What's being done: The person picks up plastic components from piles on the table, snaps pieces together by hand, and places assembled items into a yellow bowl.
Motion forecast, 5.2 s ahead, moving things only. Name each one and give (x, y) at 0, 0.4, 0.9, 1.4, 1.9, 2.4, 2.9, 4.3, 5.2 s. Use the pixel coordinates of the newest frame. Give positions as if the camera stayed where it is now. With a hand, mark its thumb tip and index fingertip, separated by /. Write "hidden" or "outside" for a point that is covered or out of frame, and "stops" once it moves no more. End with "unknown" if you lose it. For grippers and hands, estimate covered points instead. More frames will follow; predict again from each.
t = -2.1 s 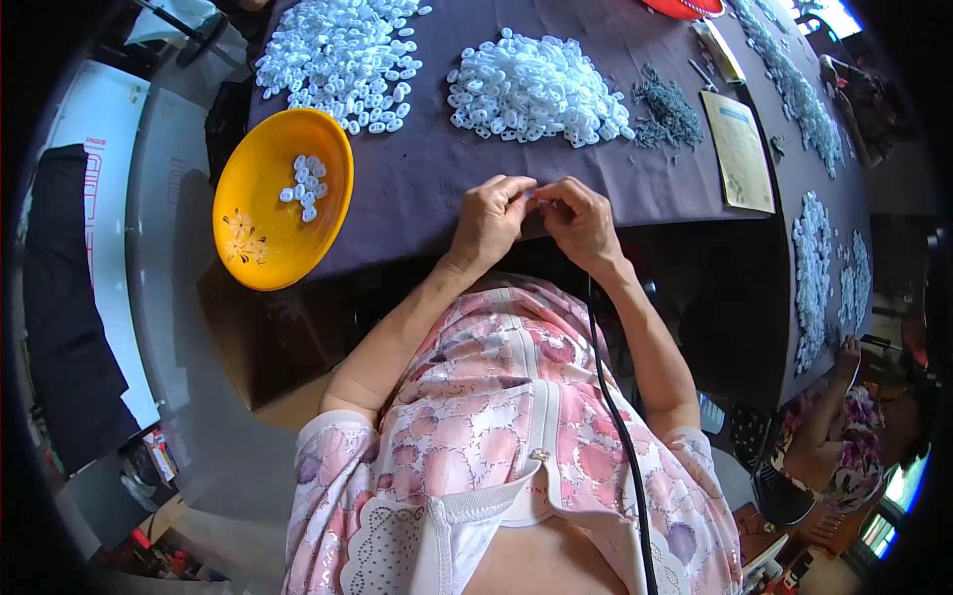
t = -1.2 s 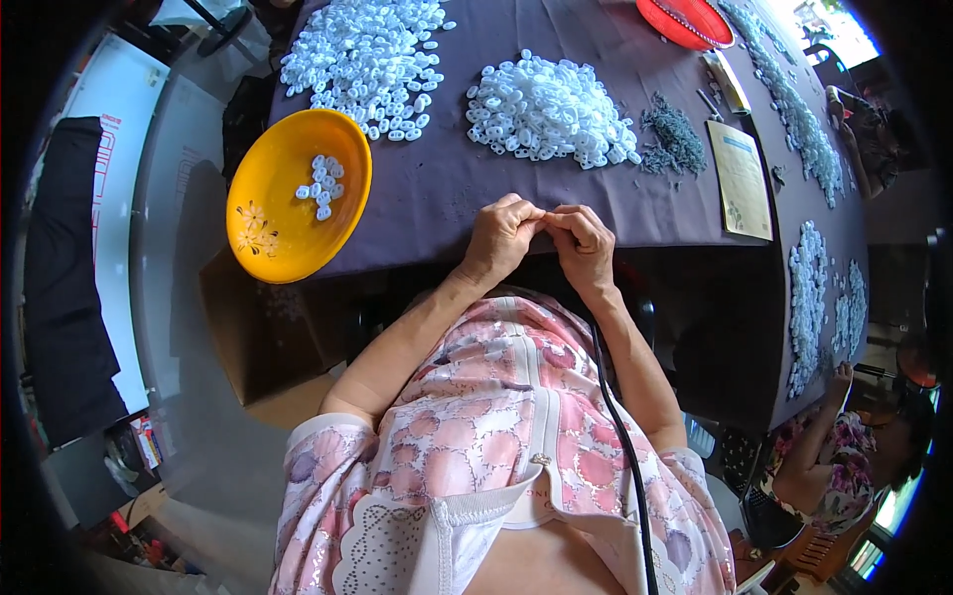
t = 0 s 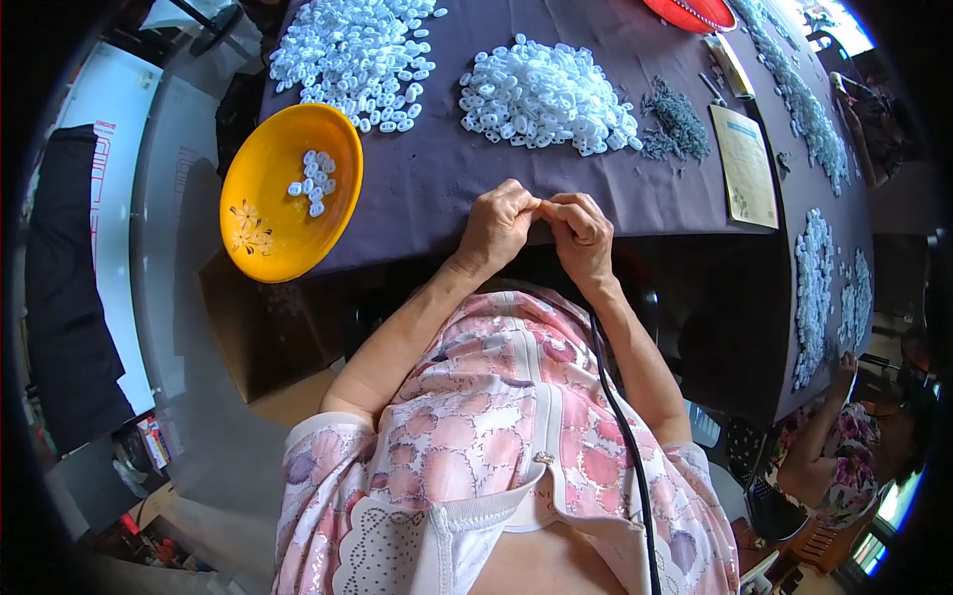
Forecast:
white plastic oval assembly: hidden hidden (540, 207) (537, 212) (519, 195) (317, 178) hidden hidden hidden
left hand: (533, 206)/(533, 205) (534, 204)/(534, 203) (532, 195)/(530, 206) (534, 204)/(530, 208) (516, 191)/(515, 196) (306, 177)/(308, 173) (454, 128)/(449, 122) (525, 192)/(529, 198) (524, 192)/(528, 199)
right hand: (553, 214)/(548, 207) (552, 214)/(546, 206) (540, 221)/(545, 195) (541, 220)/(545, 199) (647, 170)/(647, 170) (645, 173)/(651, 175) (641, 178)/(643, 169) (540, 199)/(538, 195) (538, 203)/(538, 193)

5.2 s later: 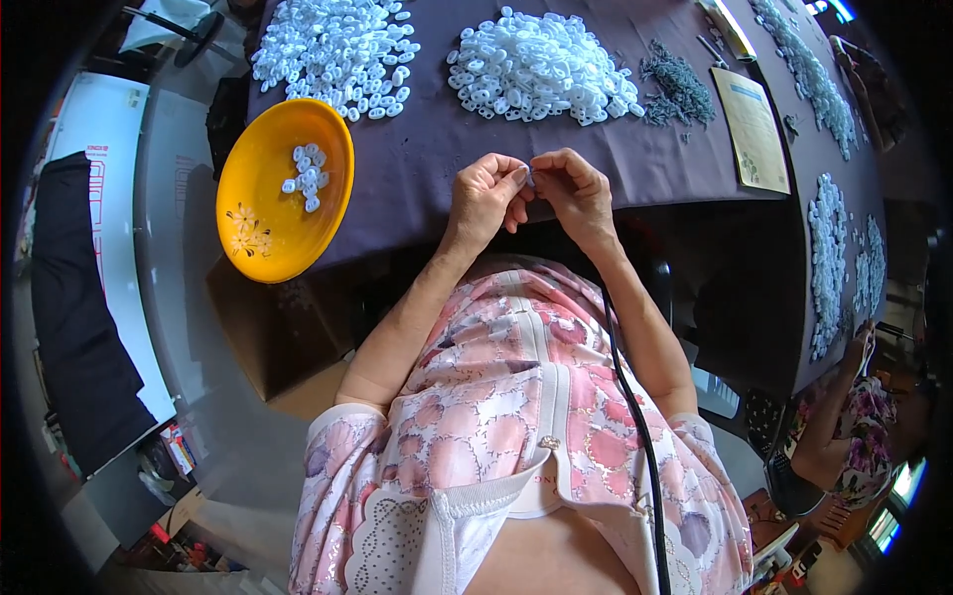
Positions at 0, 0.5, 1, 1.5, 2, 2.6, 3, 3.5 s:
white oval plastic shell: hidden hidden hidden hidden (551, 137) (542, 153) (535, 157) (533, 158)
right hand: (539, 177)/(538, 168) (537, 178)/(539, 171) (537, 171)/(537, 164) (548, 134)/(545, 122) (561, 144)/(563, 134) (546, 155)/(544, 145) (540, 158)/(538, 147) (537, 159)/(535, 150)

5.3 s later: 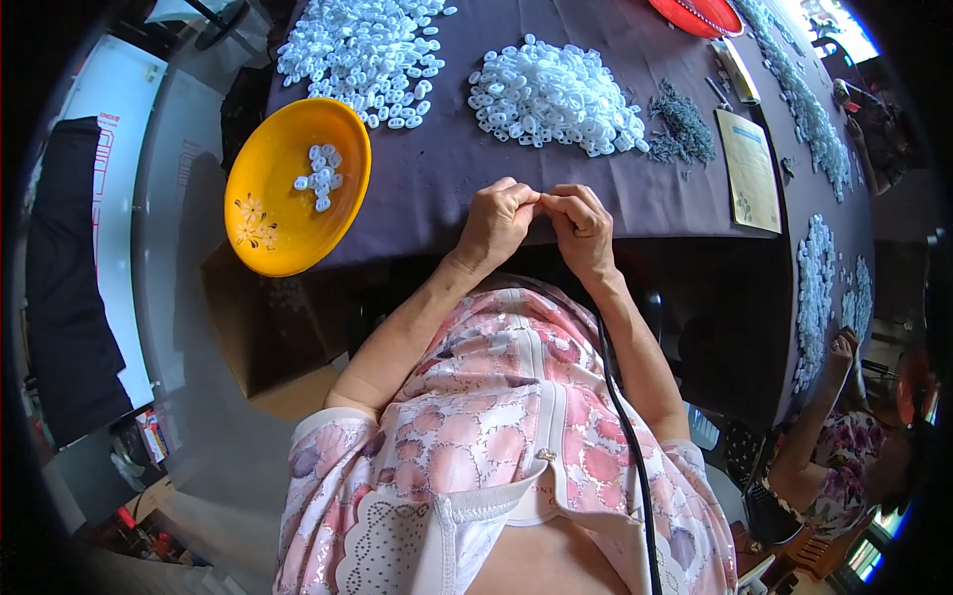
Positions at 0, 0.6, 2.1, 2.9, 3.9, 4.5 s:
left hand: (535, 199)/(536, 197) (534, 199)/(530, 199) (351, 148)/(356, 152) (478, 178)/(476, 176) (524, 163)/(526, 149) (539, 171)/(539, 165)
right hand: (555, 203)/(550, 198) (551, 207)/(546, 198) (672, 172)/(672, 168) (648, 173)/(649, 171) (632, 181)/(633, 177) (623, 187)/(623, 181)

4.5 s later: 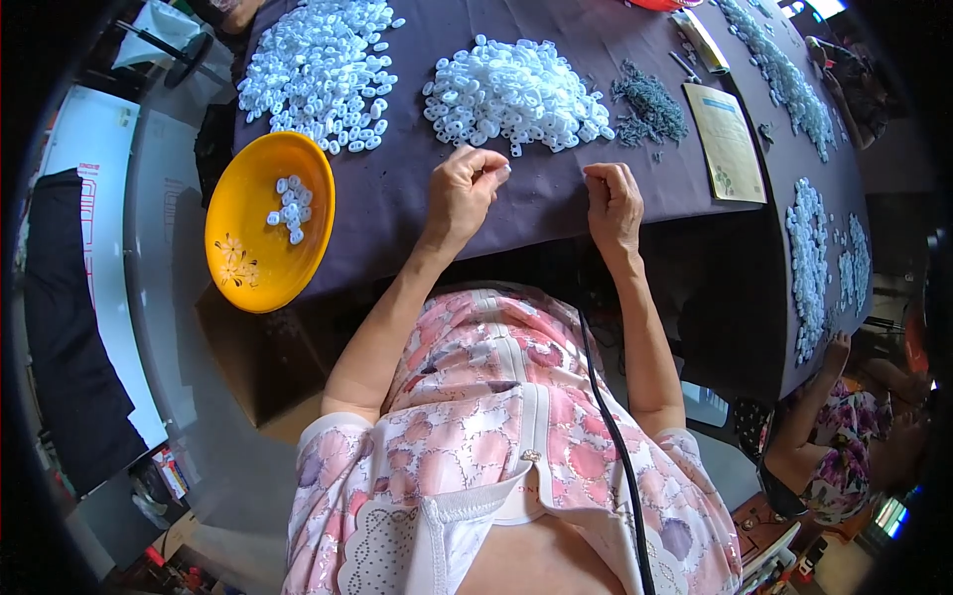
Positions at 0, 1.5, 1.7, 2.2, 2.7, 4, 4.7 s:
white plastic insert: (503, 173) (500, 206) (500, 206) (499, 211) hidden (500, 204) (497, 201)
white oval plastic shell: hidden hidden hidden hidden hidden (542, 160) (524, 180)
left hand: (503, 174)/(502, 168) (495, 199)/(504, 200) (497, 201)/(504, 201) (496, 203)/(504, 202) (499, 204)/(506, 202) (500, 201)/(502, 197) (498, 198)/(499, 195)
right hand: (592, 178)/(591, 172) (510, 205)/(505, 200) (510, 205)/(506, 201) (510, 208)/(509, 204) (511, 207)/(515, 205) (548, 162)/(544, 148) (529, 185)/(528, 170)

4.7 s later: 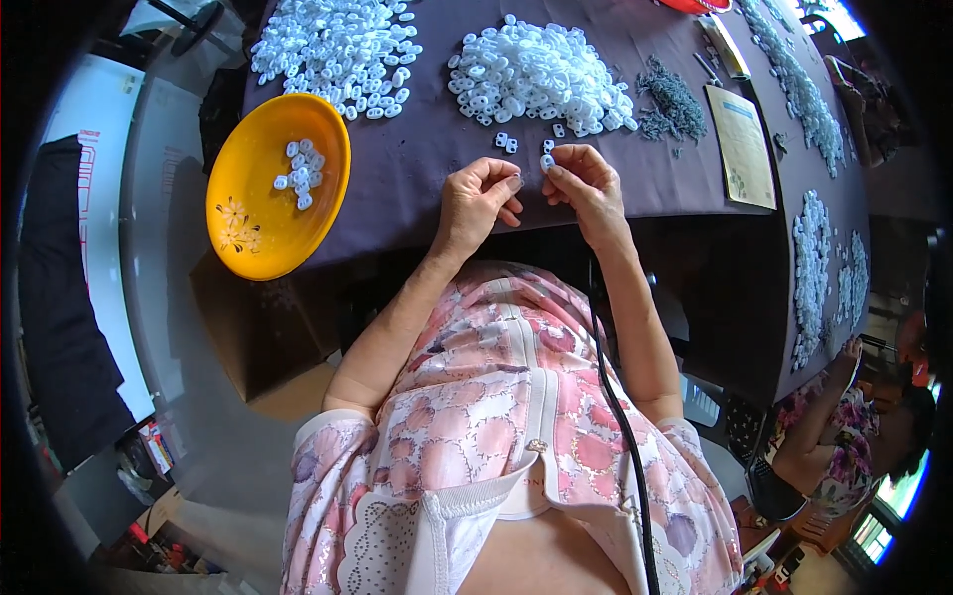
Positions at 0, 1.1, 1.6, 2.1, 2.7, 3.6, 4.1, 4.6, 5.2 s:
white oval plastic shell: (546, 162) (580, 152) stops
white oval plastic shell: hidden (538, 165) (532, 170) (528, 173) (532, 177) hidden hidden hidden (527, 186)
right hand: (552, 167)/(551, 153) (543, 174)/(541, 154) (538, 177)/(534, 159) (533, 180)/(529, 165) (532, 183)/(530, 171) (538, 192)/(535, 183) (537, 191)/(536, 184) (539, 193)/(534, 185) (528, 200)/(532, 174)

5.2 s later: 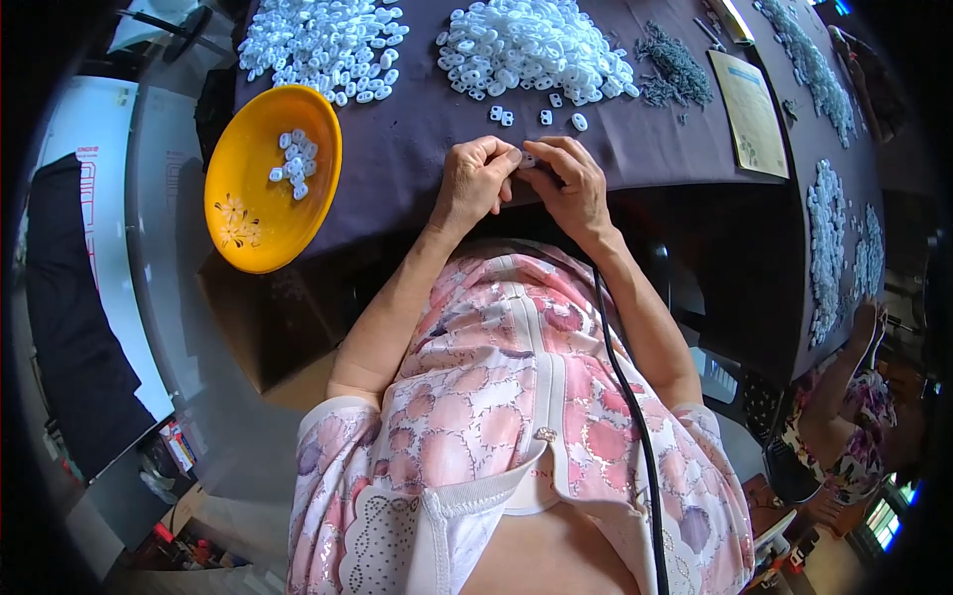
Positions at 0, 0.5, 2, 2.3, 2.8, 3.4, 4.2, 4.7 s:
white plastic insert: (526, 159) hidden (336, 130) hidden hidden hidden hidden hidden
white oval plastic shell: (527, 159) (524, 161) (336, 130) hidden hidden hidden hidden hidden
white plastic insert: (546, 118) (546, 118) (546, 118) (546, 118) (549, 118) (525, 138) (513, 158) (513, 154)
left hand: (519, 148)/(521, 164) (520, 159)/(518, 166) (331, 133)/(331, 133) (317, 138)/(308, 130) (546, 115)/(547, 106) (518, 134)/(517, 136) (512, 160)/(514, 161) (512, 152)/(513, 156)
right hand: (530, 173)/(532, 146) (531, 174)/(532, 154) (662, 124)/(665, 122) (651, 127)/(656, 126) (649, 124)/(649, 119) (573, 138)/(572, 131) (530, 153)/(527, 146) (529, 162)/(523, 154)

